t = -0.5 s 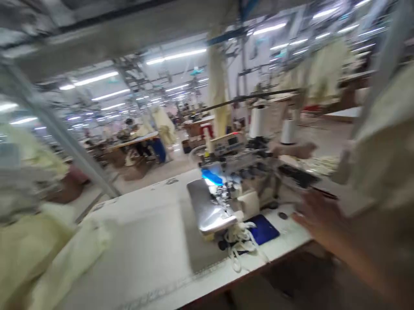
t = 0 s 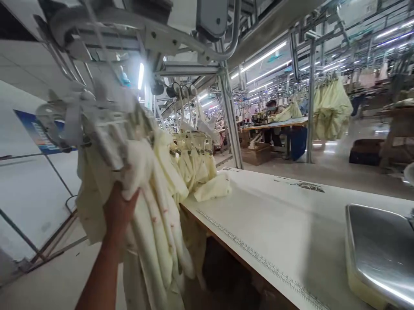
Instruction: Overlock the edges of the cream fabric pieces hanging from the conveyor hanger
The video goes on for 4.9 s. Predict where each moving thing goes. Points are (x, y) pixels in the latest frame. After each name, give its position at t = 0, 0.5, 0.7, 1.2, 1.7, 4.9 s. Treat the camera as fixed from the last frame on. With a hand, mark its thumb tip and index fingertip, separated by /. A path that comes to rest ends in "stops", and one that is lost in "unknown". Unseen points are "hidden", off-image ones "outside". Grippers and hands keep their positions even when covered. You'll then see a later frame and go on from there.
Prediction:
cream fleece garment with red spots: (150, 224) (222, 209) (218, 208) (209, 224) (229, 224) (252, 235)
left hand: (138, 189)/(127, 184) (215, 161)/(214, 165) (202, 159)/(204, 164) (198, 185)/(196, 182) (224, 179)/(225, 184) outside

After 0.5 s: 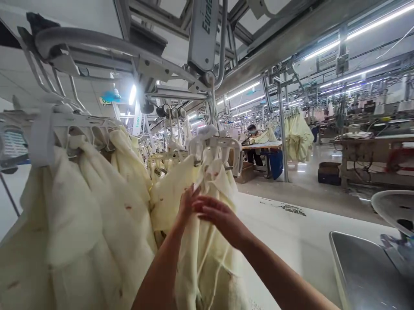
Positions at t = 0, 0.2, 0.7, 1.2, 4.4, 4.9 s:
cream fleece garment with red spots: (210, 241) (206, 241) (195, 264) (219, 265) (245, 279) (264, 265)
left hand: (202, 184)/(202, 187) (189, 182)/(191, 187) (183, 214)/(182, 209) (212, 205)/(213, 210) unknown
right hand: (205, 207)/(198, 202) (210, 195)/(210, 189) (186, 231)/(186, 229) (231, 218)/(222, 218) outside outside

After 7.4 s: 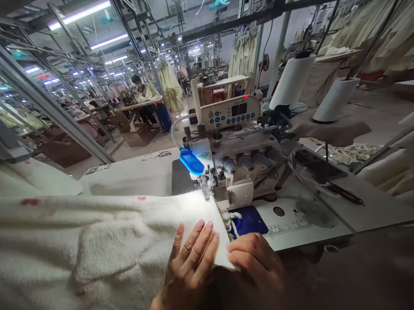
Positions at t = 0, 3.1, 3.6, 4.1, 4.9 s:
cream fleece garment with red spots: (110, 250) outside stops
cream fleece garment with red spots: hidden outside outside outside (79, 255)
right hand: (234, 259)/(229, 263) outside outside/(14, 309) (151, 259)/(155, 248) (223, 194)/(223, 188)

